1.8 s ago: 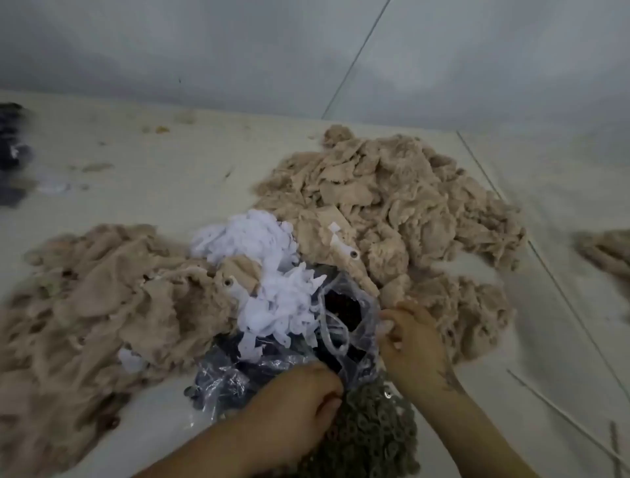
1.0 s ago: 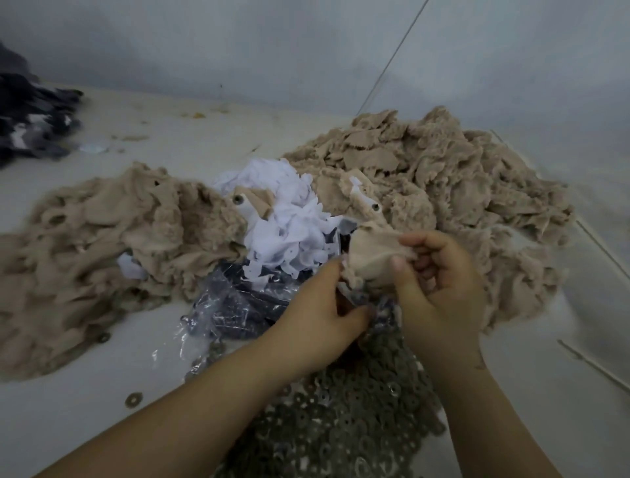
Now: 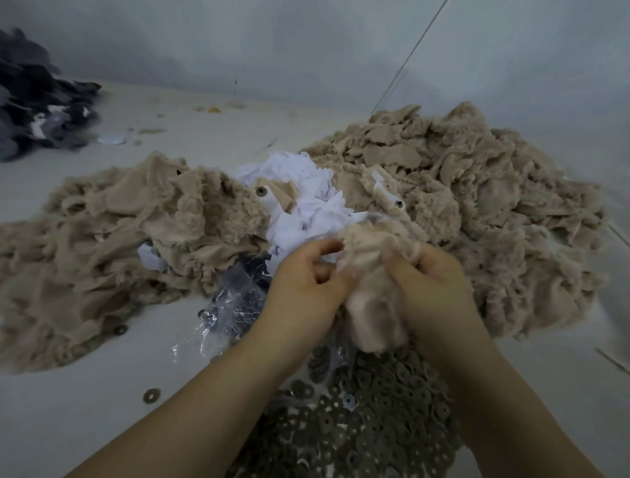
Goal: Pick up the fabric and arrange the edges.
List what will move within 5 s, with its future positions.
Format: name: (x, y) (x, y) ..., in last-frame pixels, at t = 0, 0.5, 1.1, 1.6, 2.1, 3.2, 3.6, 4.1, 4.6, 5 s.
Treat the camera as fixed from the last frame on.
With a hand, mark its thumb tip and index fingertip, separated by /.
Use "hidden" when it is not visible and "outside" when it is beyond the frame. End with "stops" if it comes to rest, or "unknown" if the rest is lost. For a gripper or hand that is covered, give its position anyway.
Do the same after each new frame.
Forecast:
beige plush fabric piece: (374, 284) (372, 287) (339, 292) (330, 305) (323, 300) (335, 322) (338, 316) (338, 324) (344, 323) (344, 323)
left hand: (354, 266)/(352, 245) (368, 250)/(359, 263) (313, 245)/(315, 268) (312, 260)/(307, 292) (303, 257)/(293, 282) (333, 277)/(324, 303) (343, 274)/(314, 305) (332, 264)/(326, 299) (358, 269)/(327, 294) (339, 258)/(324, 297)
right hand: (386, 249)/(375, 267) (365, 256)/(346, 263) (363, 265)/(333, 257) (339, 280)/(315, 267) (353, 290)/(324, 274) (334, 295)/(306, 285) (332, 297)/(314, 292) (351, 281)/(329, 272) (349, 280)/(326, 276) (349, 290)/(335, 286)

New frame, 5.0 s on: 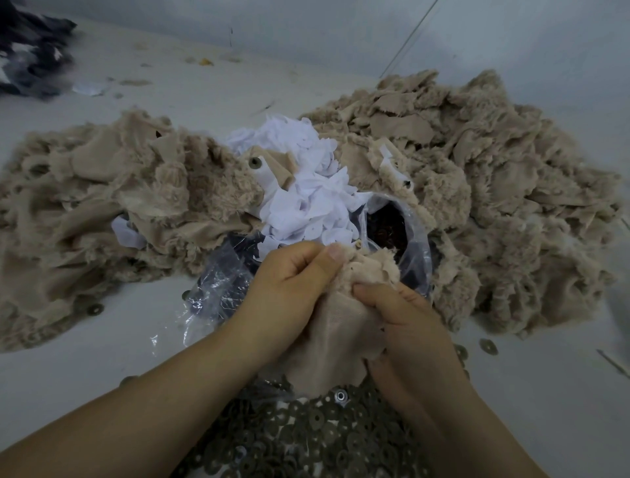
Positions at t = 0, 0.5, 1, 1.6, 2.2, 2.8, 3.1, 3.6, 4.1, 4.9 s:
beige plush fabric piece: (342, 320) (339, 322) (352, 302) (349, 306) (352, 306) (349, 305) (349, 305) (350, 304) (346, 309) (345, 312)
left hand: (340, 248)/(322, 290) (345, 247)/(328, 285) (350, 269)/(344, 285) (340, 261)/(360, 278) (335, 250)/(323, 284) (334, 248)/(333, 280) (344, 245)/(351, 274) (332, 257)/(329, 287) (332, 248)/(332, 275) (334, 262)/(329, 292)
right hand: (349, 283)/(334, 278) (362, 270)/(327, 262) (365, 268)/(341, 260) (348, 274)/(326, 264) (359, 269)/(331, 268) (361, 267)/(332, 262) (352, 272)/(331, 263) (360, 266)/(331, 258) (346, 276)/(330, 274) (342, 292)/(325, 270)

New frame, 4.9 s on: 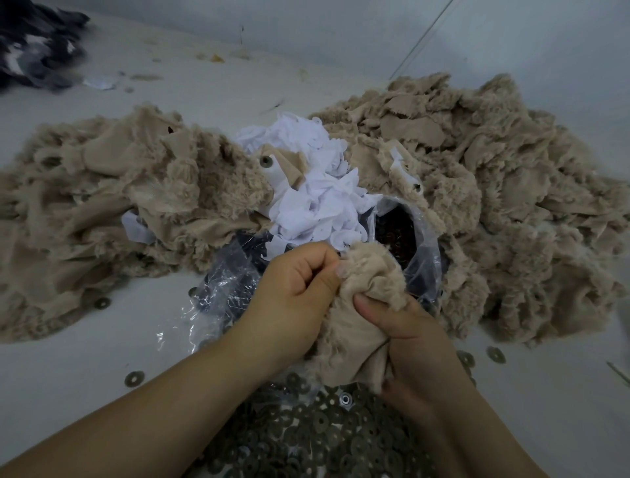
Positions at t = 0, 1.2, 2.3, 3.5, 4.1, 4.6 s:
beige plush fabric piece: (354, 315) (340, 325) (346, 324) (354, 318) (344, 324) (349, 327)
left hand: (344, 264)/(339, 294) (341, 266)/(321, 305) (352, 279)/(333, 294) (343, 279)/(336, 311) (337, 268)/(320, 302) (335, 283)/(341, 292)
right hand: (352, 294)/(335, 272) (356, 282)/(325, 271) (357, 277)/(333, 274) (376, 269)/(337, 269) (359, 281)/(331, 269) (369, 279)/(340, 275)

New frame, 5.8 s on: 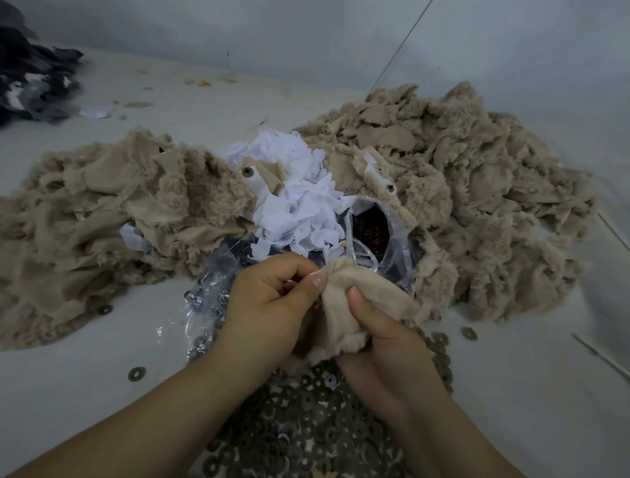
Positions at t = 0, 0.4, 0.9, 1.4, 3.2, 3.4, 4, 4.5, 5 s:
beige plush fabric piece: (343, 311) (342, 319) (343, 318) (350, 319) (316, 295) (324, 305) (322, 293) (318, 284) (325, 281)
left hand: (321, 270)/(329, 286) (338, 274)/(332, 297) (332, 268)/(318, 298) (340, 273)/(321, 298) (317, 239)/(313, 259) (339, 292)/(325, 267) (319, 263)/(321, 256) (300, 250)/(315, 242) (320, 268)/(318, 251)
right hand: (344, 289)/(316, 277) (342, 288)/(309, 280) (341, 293)/(315, 277) (340, 294)/(317, 280) (381, 256)/(381, 254) (376, 260)/(378, 261) (376, 256)/(373, 243) (388, 259)/(384, 257) (385, 254)/(382, 253)

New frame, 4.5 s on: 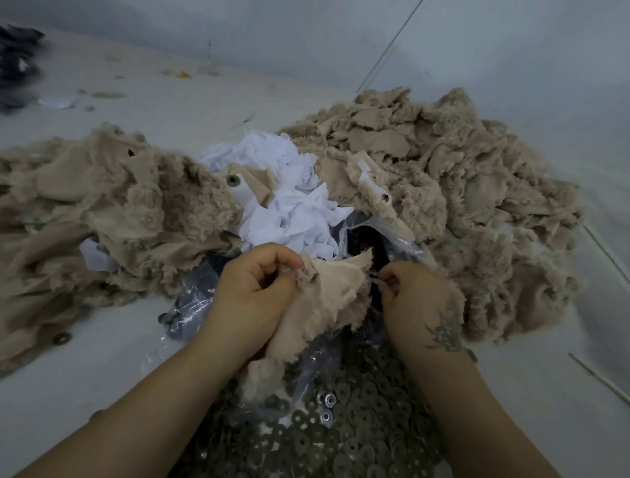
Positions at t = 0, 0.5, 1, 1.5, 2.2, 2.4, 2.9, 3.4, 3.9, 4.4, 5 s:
beige plush fabric piece: (313, 310) (321, 307) (321, 304) (319, 306) (298, 315) (293, 322) (291, 324) (292, 324) (308, 327) (306, 328) (296, 331)
left hand: (292, 269)/(311, 264) (315, 291)/(313, 272) (320, 282)/(313, 274) (314, 284)/(311, 273) (299, 279)/(301, 278) (307, 282)/(296, 280) (303, 277)/(301, 287) (300, 281)/(297, 286) (311, 293)/(308, 299) (315, 295)/(304, 297) (305, 283)/(302, 295)
right hand: (385, 276)/(380, 273) (380, 268)/(376, 266) (377, 258)/(375, 257) (375, 263)/(369, 262) (317, 309)/(320, 311) (307, 304)/(300, 293) (315, 296)/(308, 292) (297, 316)/(290, 303) (328, 281)/(328, 314) (322, 283)/(324, 306) (319, 289)/(322, 304)

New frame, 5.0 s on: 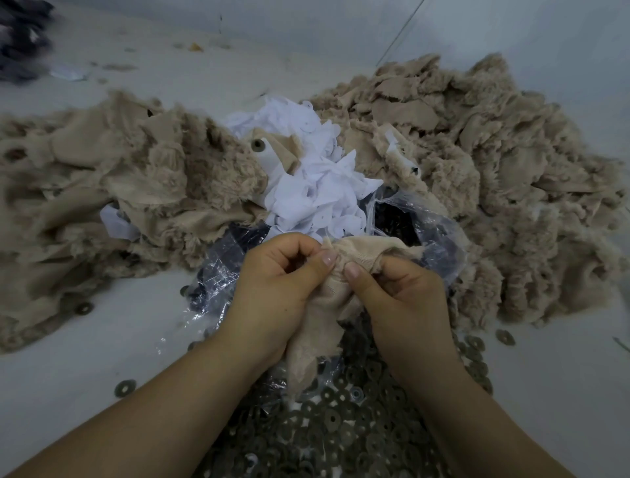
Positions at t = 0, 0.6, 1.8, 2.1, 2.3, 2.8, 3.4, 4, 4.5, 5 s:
beige plush fabric piece: (327, 304) (327, 304) (331, 307) (334, 310) (338, 309) (339, 310) (332, 309) (335, 309) stops
left hand: (337, 253)/(335, 265) (343, 257)/(337, 266) (335, 259)/(328, 279) (333, 257)/(322, 280) (331, 257)/(319, 281) (344, 267)/(330, 274) (329, 257)/(330, 277) (331, 254)/(341, 271) (338, 253)/(338, 272) (335, 256)/(333, 278)
right hand: (351, 260)/(352, 278) (347, 259)/(350, 280) (343, 279)/(339, 273) (343, 281)/(338, 263) (342, 283)/(335, 272) (343, 273)/(339, 271) (344, 272)/(340, 267) (348, 267)/(332, 254) (346, 261)/(315, 252) (342, 272)/(309, 265)

